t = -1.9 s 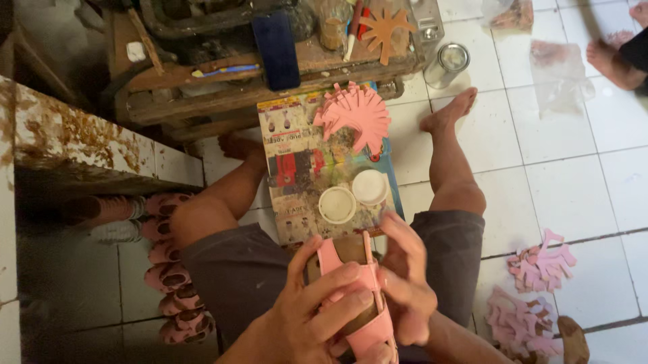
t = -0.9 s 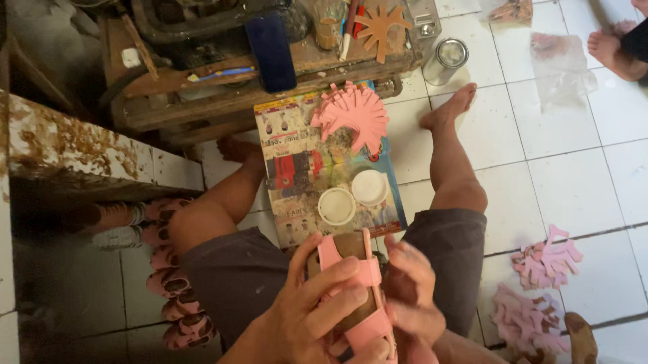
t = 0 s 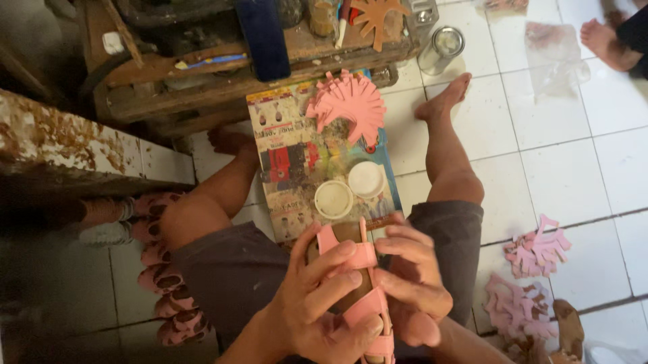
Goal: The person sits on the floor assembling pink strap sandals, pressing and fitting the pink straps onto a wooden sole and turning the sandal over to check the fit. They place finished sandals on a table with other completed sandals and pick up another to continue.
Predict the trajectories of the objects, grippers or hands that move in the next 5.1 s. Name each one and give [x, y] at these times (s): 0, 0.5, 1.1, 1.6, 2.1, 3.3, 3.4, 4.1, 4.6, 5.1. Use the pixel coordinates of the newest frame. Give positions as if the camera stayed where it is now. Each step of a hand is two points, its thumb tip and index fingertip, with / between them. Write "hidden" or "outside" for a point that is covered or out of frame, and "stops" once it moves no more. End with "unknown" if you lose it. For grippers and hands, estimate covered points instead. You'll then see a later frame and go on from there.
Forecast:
pink strap sandal on a wooden last: [358, 291] [353, 278] [292, 264] [328, 263] [356, 265] [376, 272] [379, 278] [384, 295] [381, 281] [376, 272]
left hand: [373, 323]/[372, 332] [366, 292]/[368, 300] [316, 275]/[291, 266] [342, 276]/[331, 271] [366, 266]/[362, 262] [392, 310]/[383, 233] [393, 311]/[387, 240] [393, 289]/[396, 249] [378, 261]/[384, 237] [369, 245]/[381, 239]
right hand: [441, 341]/[377, 281] [423, 328]/[370, 279] [324, 223]/[323, 195] [410, 300]/[371, 267] [382, 295]/[367, 255] [404, 296]/[405, 266] [391, 284]/[399, 249] [418, 295]/[412, 260] [446, 332]/[398, 275] [435, 306]/[392, 266]

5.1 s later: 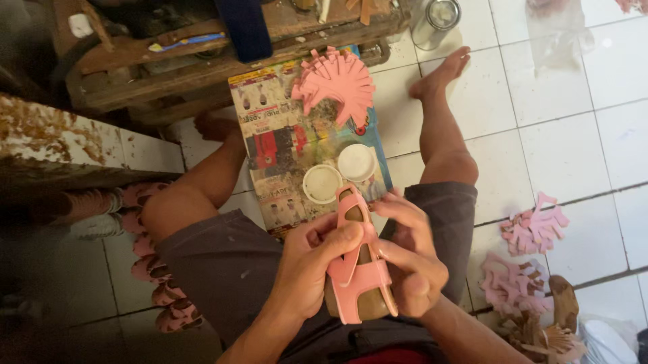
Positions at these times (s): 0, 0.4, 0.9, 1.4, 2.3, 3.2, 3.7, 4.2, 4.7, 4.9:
pink strap sandal on a wooden last: [358, 259] [354, 253] [361, 260] [361, 253] [364, 264] [375, 288] [385, 286] [398, 284] [396, 285] [392, 285]
left hand: [350, 231]/[364, 225] [344, 217]/[361, 223] [351, 217]/[374, 225] [348, 212]/[376, 213] [369, 255]/[370, 224] [387, 295]/[383, 237] [395, 314]/[400, 259] [413, 320]/[401, 237] [401, 315]/[392, 233] [394, 313]/[390, 240]
right hand: [417, 292]/[375, 251] [432, 329]/[385, 268] [428, 332]/[372, 273] [431, 353]/[382, 287] [433, 354]/[390, 270] [462, 345]/[406, 265] [461, 315]/[407, 255] [471, 344]/[426, 271] [477, 336]/[420, 262] [466, 324]/[416, 268]

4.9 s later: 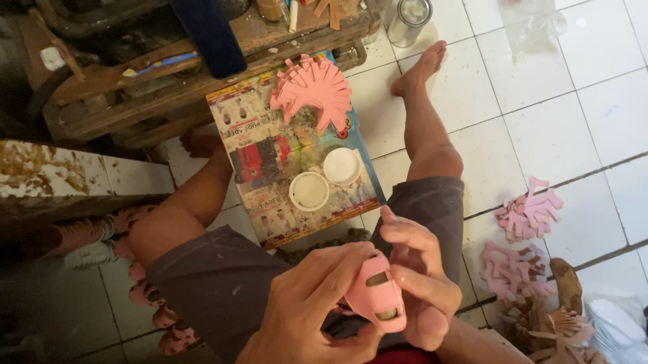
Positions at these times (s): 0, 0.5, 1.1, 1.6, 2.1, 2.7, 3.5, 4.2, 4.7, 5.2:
pink strap sandal on a wooden last: [373, 291] [371, 294] [351, 283] [282, 274] [335, 247] [333, 234] [333, 276] [341, 284] [350, 285] [334, 270]
left hand: [379, 318]/[366, 246] [362, 308]/[366, 253] [358, 307]/[358, 288] [208, 257]/[269, 230] [278, 211]/[328, 208] [297, 213]/[325, 220] [336, 294]/[327, 290] [336, 297]/[335, 290] [339, 309]/[332, 268] [322, 294]/[302, 252]
right hand: [451, 323]/[396, 271] [474, 345]/[401, 283] [441, 268]/[375, 247] [318, 217]/[313, 194] [334, 287]/[315, 233] [332, 318]/[316, 276] [415, 348]/[368, 288] [409, 337]/[357, 287] outside/[361, 304] [402, 320]/[360, 269]

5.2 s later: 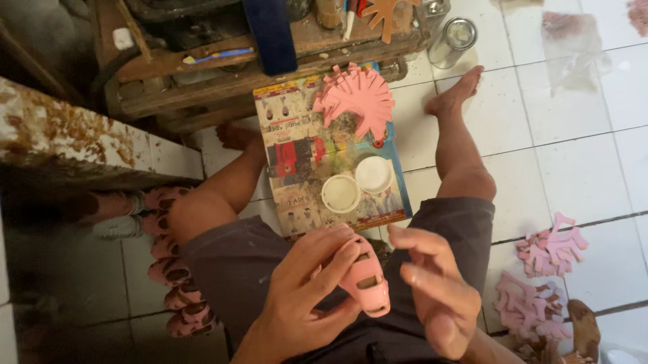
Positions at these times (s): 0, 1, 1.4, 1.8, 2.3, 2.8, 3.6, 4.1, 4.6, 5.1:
pink strap sandal on a wooden last: [358, 274] [300, 232] [16, 144] outside outside hidden hidden hidden hidden hidden
pink strap sandal on a wooden last: hidden hidden hidden hidden hidden hidden [229, 250] [349, 288] [370, 305] [366, 302]
left hand: [361, 290]/[354, 244] [201, 307]/[232, 233] [192, 266]/[181, 247] [204, 251]/[208, 235] [90, 271]/[101, 264] [127, 249]/[142, 244] [263, 257]/[222, 235] [364, 318]/[377, 320] [373, 323]/[386, 322] [359, 318]/[368, 311]
right hand: [445, 324]/[405, 269] [299, 311]/[333, 200] outside outside [190, 178]/[165, 108] [360, 207]/[364, 177] [366, 209]/[362, 219] [447, 286]/[376, 234] [451, 324]/[394, 266] [431, 339]/[396, 282]

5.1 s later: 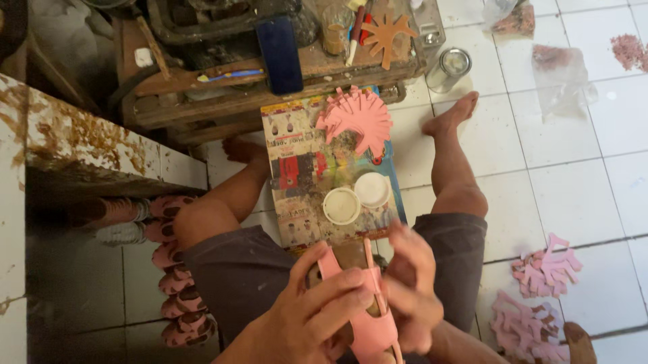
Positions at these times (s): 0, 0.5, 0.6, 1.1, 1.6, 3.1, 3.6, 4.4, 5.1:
pink strap sandal on a wooden last: [360, 305] [362, 305] [366, 309] [362, 307] [357, 298] [360, 277] [356, 268] [315, 249] [316, 256]
left hand: [354, 322]/[362, 312] [351, 322]/[360, 312] [362, 325]/[368, 312] [364, 326]/[371, 319] [368, 328]/[371, 331] [371, 284]/[364, 267] [368, 280]/[362, 254] [323, 266]/[311, 236] [327, 274]/[306, 234]
right hand: [419, 340]/[388, 285] [429, 309]/[382, 256] [431, 313]/[381, 259] [403, 335]/[397, 301] [387, 330]/[384, 305] [389, 303]/[373, 271] [410, 339]/[383, 277] [351, 238]/[351, 226] [385, 262]/[366, 253]

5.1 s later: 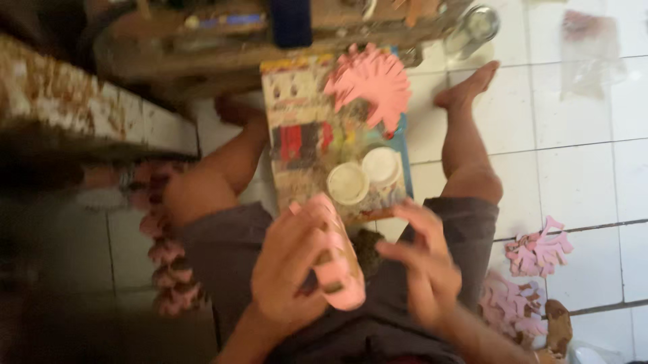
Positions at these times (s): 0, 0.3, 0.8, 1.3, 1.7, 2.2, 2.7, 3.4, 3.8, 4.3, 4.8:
pink strap sandal on a wooden last: [332, 253] [374, 264] [393, 271] [396, 274] [396, 296] [395, 303] [397, 287] [390, 268] [388, 266] [389, 271] [393, 271]
left hand: [342, 271]/[323, 230] [378, 280]/[370, 237] [395, 298]/[388, 229] [409, 318]/[399, 230] [408, 320]/[406, 252] [409, 307]/[412, 258] [405, 275]/[408, 252] [389, 246]/[397, 241] [388, 243]/[398, 243] [380, 235]/[403, 247] [382, 232]/[408, 238]
right hand: [407, 259]/[382, 245] [480, 356]/[415, 286] [461, 327]/[417, 265] [432, 291]/[409, 253] [425, 300]/[412, 255] [410, 287]/[423, 259] [453, 319]/[428, 270] [464, 362]/[415, 290] [476, 361]/[421, 285] outside/[417, 322] outside/[415, 310]

